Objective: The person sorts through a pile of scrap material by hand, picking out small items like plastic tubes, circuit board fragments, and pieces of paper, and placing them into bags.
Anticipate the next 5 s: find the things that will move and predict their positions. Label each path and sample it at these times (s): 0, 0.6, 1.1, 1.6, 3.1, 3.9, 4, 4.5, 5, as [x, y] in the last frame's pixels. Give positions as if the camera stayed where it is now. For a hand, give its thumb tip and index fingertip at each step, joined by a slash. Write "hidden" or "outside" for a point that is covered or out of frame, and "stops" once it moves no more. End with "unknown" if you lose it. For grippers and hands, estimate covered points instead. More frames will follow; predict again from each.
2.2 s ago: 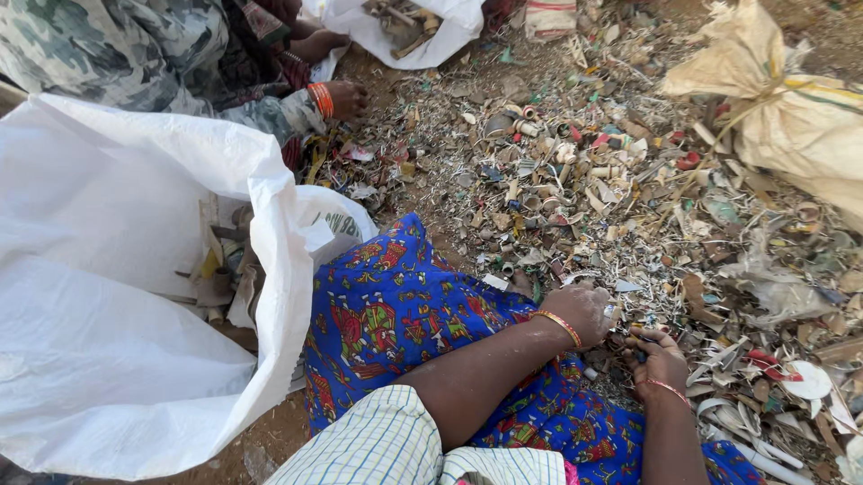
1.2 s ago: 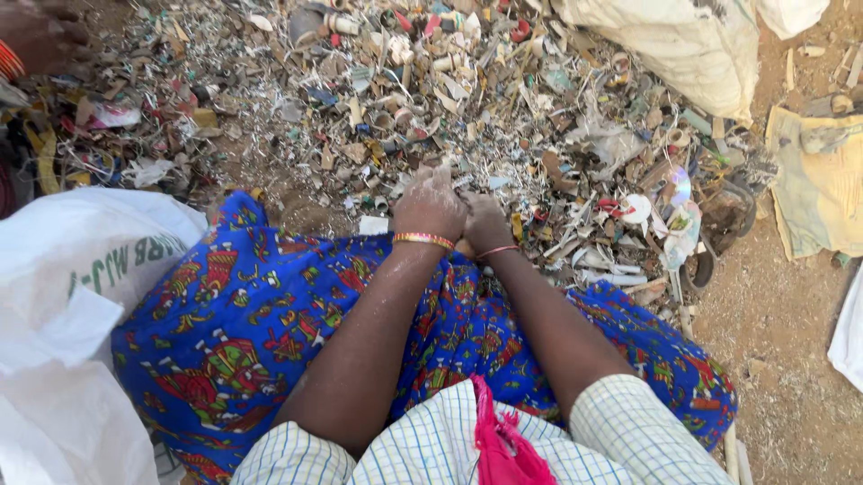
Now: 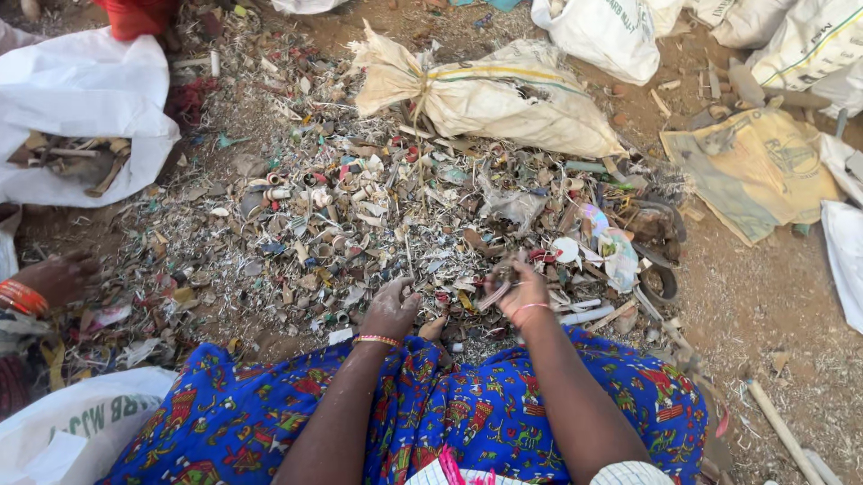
curved grey plastic strip: [496, 291] [417, 317] hidden hidden hidden hidden hidden hidden hidden
flat brown scrap piece: [479, 244] [479, 244] [479, 244] [479, 244] hidden [469, 245] [461, 246] hidden hidden
left hand: [416, 298]/[407, 281] [414, 295]/[407, 294] [398, 293]/[402, 297] [402, 282]/[404, 290] stops
right hand: [514, 264]/[505, 264] [418, 323]/[411, 293] [515, 200]/[507, 165] [547, 214]/[530, 212] [467, 284]/[470, 271] [482, 257]/[477, 240] [471, 260]/[467, 237] [437, 272]/[447, 254] [448, 293]/[446, 275]

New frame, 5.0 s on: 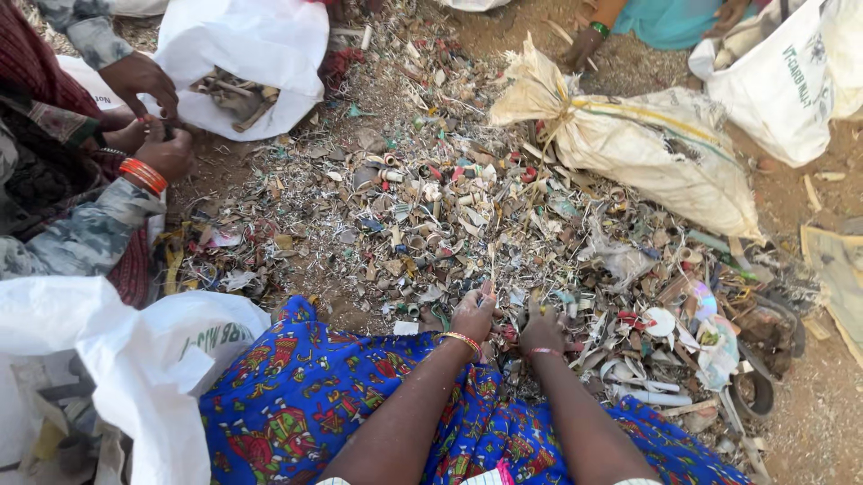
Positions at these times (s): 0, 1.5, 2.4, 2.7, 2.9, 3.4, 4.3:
left hand: [493, 296]/[491, 300] [522, 301]/[511, 274] [587, 373]/[583, 350] [595, 384]/[592, 361] [575, 365]/[570, 340] [490, 302]/[481, 291] [505, 313]/[493, 302]
right hand: [529, 320]/[532, 300] [525, 294]/[528, 286] outside outside outside [744, 471]/[763, 450] [627, 260]/[625, 273]

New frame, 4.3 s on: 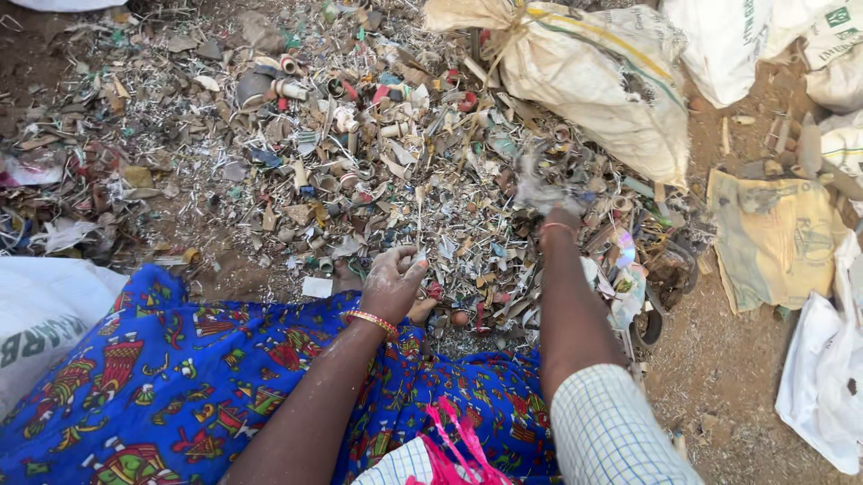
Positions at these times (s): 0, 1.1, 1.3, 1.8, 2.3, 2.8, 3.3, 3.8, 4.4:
crumpled clear plastic film: [542, 189] [554, 149] [511, 164] [416, 218] [478, 278] outside hidden hidden hidden
left hand: [421, 262]/[410, 249] [426, 254]/[413, 240] [428, 255]/[413, 241] [406, 258]/[378, 220] [429, 304]/[437, 271] [393, 279]/[387, 253] [397, 301]/[390, 272] [407, 382]/[404, 353] [440, 299]/[429, 251]
right hand: [550, 197]/[547, 209] [575, 177]/[587, 177] [532, 194]/[540, 186] [407, 290]/[416, 272] [459, 285]/[471, 258] outside/[752, 484] outside outside [572, 308]/[588, 281]

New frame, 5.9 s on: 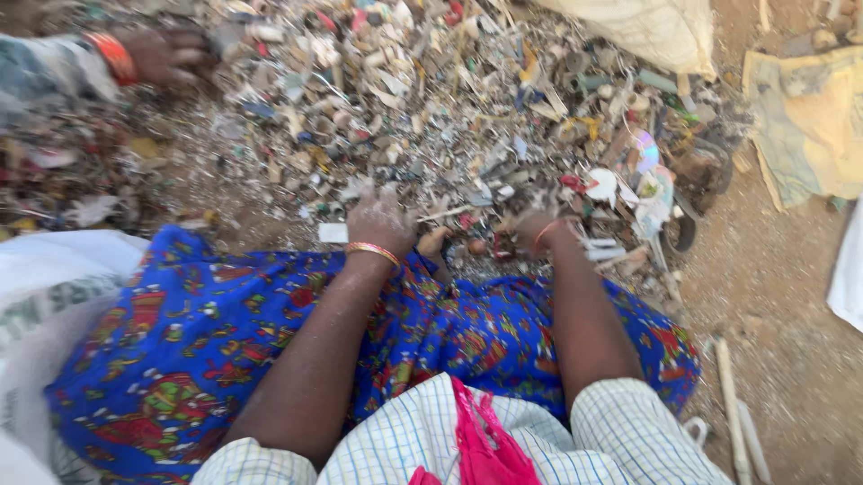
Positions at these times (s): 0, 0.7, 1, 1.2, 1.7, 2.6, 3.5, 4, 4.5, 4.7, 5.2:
left hand: [417, 210]/[392, 188] [418, 210]/[393, 184] [419, 210]/[399, 189] [423, 210]/[399, 182] [417, 214]/[394, 187] [399, 204]/[382, 184] [408, 206]/[390, 180] [410, 206]/[390, 181] [414, 209]/[393, 184] [410, 204]/[389, 180] [407, 202]/[384, 180]
right hand: [525, 244]/[528, 230] [475, 158]/[480, 164] [502, 166]/[529, 148] [475, 264]/[476, 239] [443, 194]/[441, 195] [405, 221]/[394, 201] [446, 221]/[424, 209] [494, 140]/[488, 143] [466, 254]/[433, 215] [462, 257]/[434, 217] [451, 257]/[436, 218]

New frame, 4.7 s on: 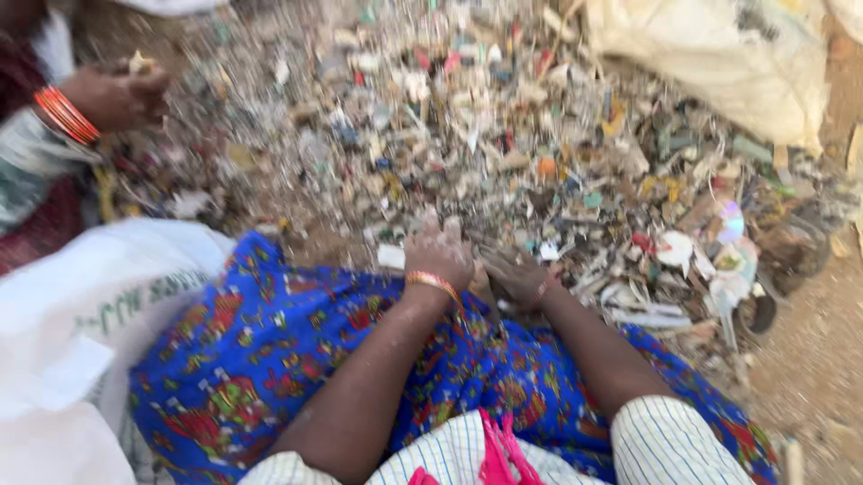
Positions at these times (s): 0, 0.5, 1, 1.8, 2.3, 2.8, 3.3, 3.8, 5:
right hand: [508, 303]/[485, 259] [496, 301]/[487, 259] [542, 256]/[526, 251] [450, 268]/[443, 255] [480, 252]/[472, 241] [493, 260]/[487, 236] [486, 248]/[492, 245] [569, 244]/[559, 226] [534, 291]/[527, 281]

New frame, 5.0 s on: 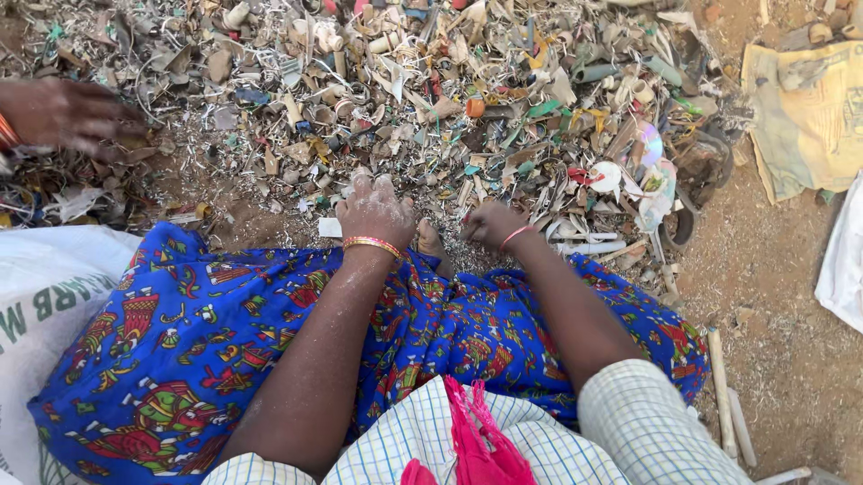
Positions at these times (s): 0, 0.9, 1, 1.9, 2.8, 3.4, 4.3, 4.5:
small orange plastic fragment: hidden hidden hidden hidden [538, 144] [502, 149] [521, 139] hidden
left hand: [409, 202]/[382, 181] [415, 212]/[390, 188] [412, 212]/[390, 186] [460, 236]/[444, 205] [416, 211]/[406, 192] [474, 143]/[467, 159] [517, 153]/[527, 122] [531, 227]/[550, 200]
right hand: [478, 236]/[470, 228] [491, 193]/[512, 164] [498, 175]/[505, 154] [469, 216]/[473, 183] [540, 153]/[540, 153] [539, 185]/[532, 173] [548, 207]/[545, 191] [531, 198]/[522, 192]

